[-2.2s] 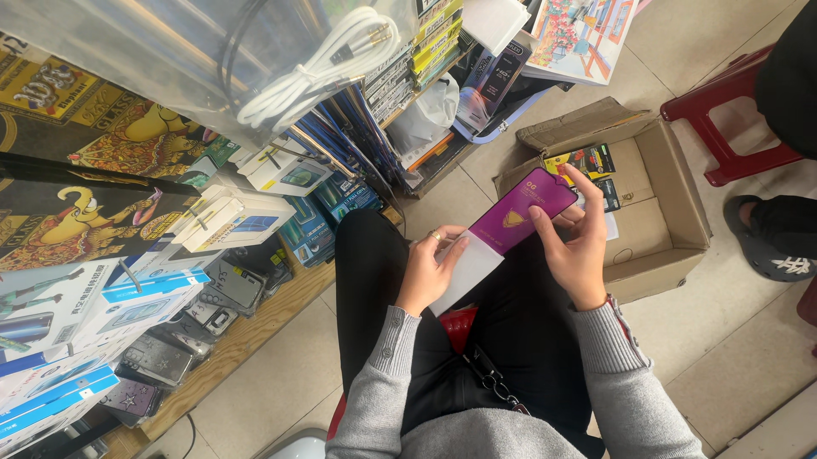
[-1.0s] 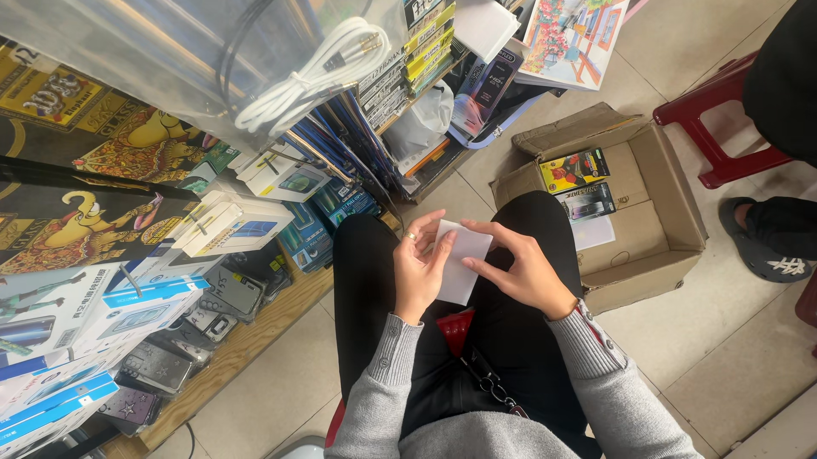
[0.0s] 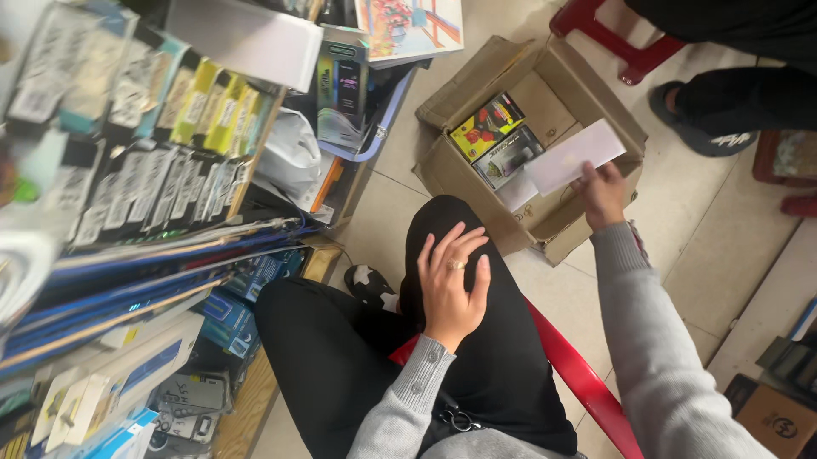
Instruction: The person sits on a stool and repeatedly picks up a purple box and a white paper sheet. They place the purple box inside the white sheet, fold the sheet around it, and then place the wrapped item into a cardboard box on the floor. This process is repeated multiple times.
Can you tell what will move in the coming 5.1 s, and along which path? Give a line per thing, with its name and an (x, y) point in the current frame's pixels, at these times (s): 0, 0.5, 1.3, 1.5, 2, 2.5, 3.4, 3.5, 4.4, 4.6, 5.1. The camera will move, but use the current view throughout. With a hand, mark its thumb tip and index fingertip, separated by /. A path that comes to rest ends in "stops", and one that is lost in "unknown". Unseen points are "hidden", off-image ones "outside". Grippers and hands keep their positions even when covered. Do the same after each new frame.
white paper sleeve: (574, 157) (527, 186) (515, 192) stops
white paper sleeve: (245, 38) (245, 38) (245, 38) (245, 38) (262, 40) (267, 38) (318, 286) (302, 319) (330, 367) (339, 352) (341, 357)
purple screen protector: hidden hidden hidden hidden hidden hidden hidden hidden hidden (336, 316) (351, 321)
left hand: (485, 257)/(488, 238) (477, 250)/(490, 236) (474, 253)/(487, 240) (468, 254)/(481, 244) (460, 261)/(463, 260) (459, 266)/(464, 261) (302, 271)/(322, 241) (293, 307)/(316, 276) (340, 339)/(364, 362) (329, 328)/(373, 321) (328, 338)/(374, 346)
right hand: (584, 159)/(588, 156) (539, 187)/(548, 186) (510, 153)/(526, 160) (407, 75)/(409, 83) (287, 37)/(322, 31) (310, 35)/(322, 42) (391, 278)/(389, 259) (366, 310)/(365, 296) (343, 311)/(340, 311) (346, 320)/(346, 317) (354, 324)/(351, 319)

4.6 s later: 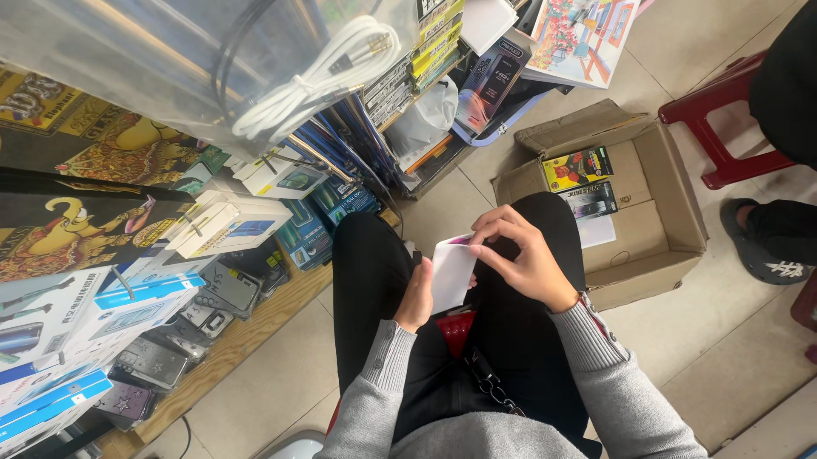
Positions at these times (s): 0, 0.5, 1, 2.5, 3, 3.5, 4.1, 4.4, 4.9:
white paper sleeve: (451, 273) (457, 275) (463, 280) (448, 286) (429, 277) (419, 271) (439, 283) (428, 275) (419, 272)
purple screen protector: (462, 241) (472, 252) (482, 237) (465, 247) (438, 233) (421, 226) (458, 243) (437, 232) (418, 227)
left hand: (436, 256)/(462, 271) (441, 260)/(466, 288) (450, 259)/(470, 291) (440, 248)/(472, 254) (409, 236)/(447, 234) (393, 237)/(441, 235) (429, 251)/(463, 248) (408, 244)/(441, 240) (384, 242)/(433, 236)
right hand: (470, 248)/(471, 246) (474, 255)/(473, 250) (491, 231)/(488, 216) (466, 249)/(467, 200) (432, 294)/(418, 254) (444, 285)/(424, 266) (457, 260)/(455, 213) (439, 283)/(428, 243) (434, 302)/(420, 276)

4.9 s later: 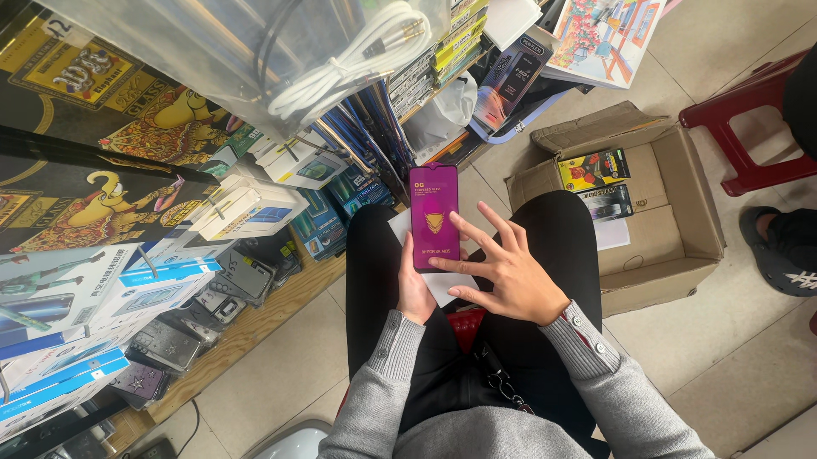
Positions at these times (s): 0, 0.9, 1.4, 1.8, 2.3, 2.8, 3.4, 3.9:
white paper sleeve: (434, 264) (449, 272) (441, 267) (431, 263) (446, 273) (446, 274) (436, 269) (431, 265)
purple screen protector: (435, 219) (468, 233) (451, 225) (436, 221) (462, 234) (463, 236) (445, 227) (437, 223)
left hand: (400, 233)/(450, 229) (437, 240)/(460, 236) (414, 230)/(454, 228) (403, 230)/(448, 225) (427, 237)/(467, 237) (428, 242)/(468, 243) (409, 234)/(443, 231) (408, 232)/(448, 227)
right hand: (448, 294)/(435, 268) (473, 254)/(472, 206) (455, 284)/(443, 243) (450, 295)/(436, 267) (492, 251)/(483, 202) (489, 251)/(483, 203) (463, 281)/(448, 241) (474, 280)/(446, 270)

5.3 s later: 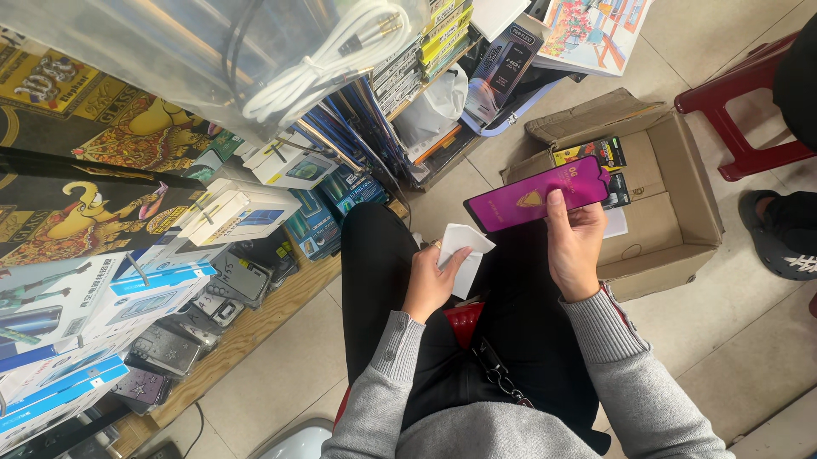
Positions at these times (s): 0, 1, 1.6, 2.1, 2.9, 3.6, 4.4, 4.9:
white paper sleeve: (462, 259) (461, 259) (461, 258) (460, 256) (466, 258) (471, 263) (686, 205) (594, 236)
purple screen protector: (535, 196) (539, 196) (528, 201) (525, 205) (517, 214) (492, 215) hidden hidden
left hand: (474, 246)/(459, 269) (474, 244)/(461, 263) (472, 244)/(460, 261) (473, 243)/(457, 263) (477, 247)/(463, 268) (477, 250)/(468, 269) (622, 214)/(624, 195) (613, 212)/(615, 201)
right hand: (557, 191)/(557, 185) (562, 192)/(562, 185) (543, 198)/(547, 191) (531, 203)/(534, 196) (523, 211)/(526, 204) (500, 221)/(506, 188) (692, 214)/(694, 216) (596, 241)/(610, 244)

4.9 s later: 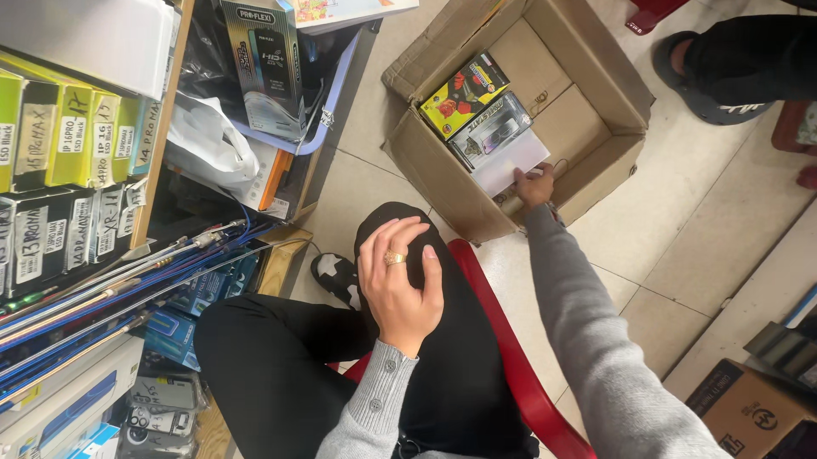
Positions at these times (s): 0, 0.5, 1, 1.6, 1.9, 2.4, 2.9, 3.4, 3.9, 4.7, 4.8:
white paper sleeve: (83, 38) (83, 38) (83, 38) (128, 22) (124, 43) (252, 233) (212, 402) (251, 402) (275, 435) (306, 456) outside
purple screen protector: hidden hidden hidden hidden hidden hidden hidden (232, 358) (254, 372) (290, 393) (285, 425)
left hand: (427, 248)/(429, 227) (418, 243)/(422, 230) (400, 270)/(406, 261) (415, 268)/(416, 269) (425, 264)/(410, 250) (330, 276)/(353, 266) (192, 412)/(217, 349) (233, 376)/(305, 360) (253, 411)/(318, 388) (315, 448)/(340, 421) (316, 453)/(339, 429)
right hand: (515, 169)/(532, 164) (510, 174)/(526, 168) (152, 54)/(202, 51) (153, 9)/(187, 9) (178, 24)/(218, 38) (339, 250)/(349, 231) (262, 427)/(265, 406) (258, 372)/(238, 354) (266, 390)/(282, 384) (294, 393)/(296, 377) (278, 438)/(286, 419)

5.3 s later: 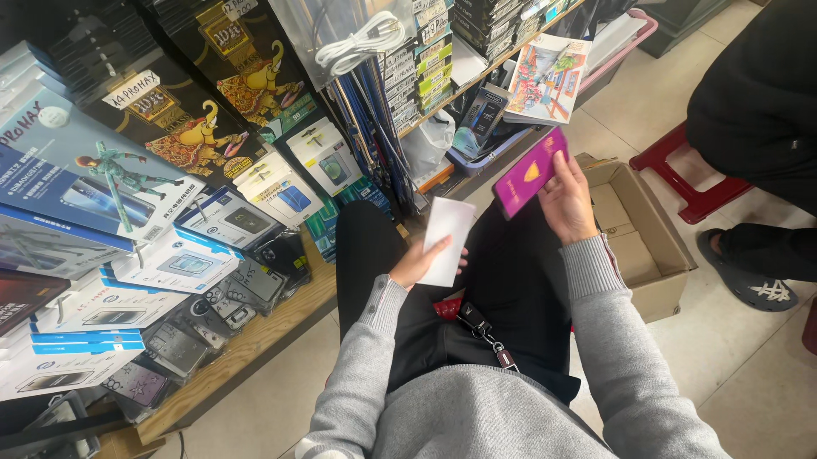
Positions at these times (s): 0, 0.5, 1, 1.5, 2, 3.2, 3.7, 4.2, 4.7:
white paper sleeve: (446, 241) (442, 251) (437, 246) (427, 242) (419, 238) (397, 237) (434, 241) (432, 240) (416, 237)
purple screen protector: (531, 172) (454, 223) (450, 223) (437, 216) (428, 212) (405, 207) (446, 222) (443, 220) (425, 211)
left hand: (452, 234)/(462, 245) (432, 216)/(465, 231) (430, 216)/(458, 226) (414, 210)/(434, 211) (405, 208)/(430, 208) (381, 209)/(408, 206) (425, 213)/(445, 217) (422, 211)/(442, 214) (403, 207)/(424, 205)
right hand: (556, 154)/(550, 148) (467, 193)/(470, 194) (472, 189)/(470, 194) (439, 235)/(444, 205) (431, 259)/(437, 200) (423, 260)/(415, 246) (440, 221)/(445, 178) (438, 226)/(437, 187) (424, 249)/(415, 225)

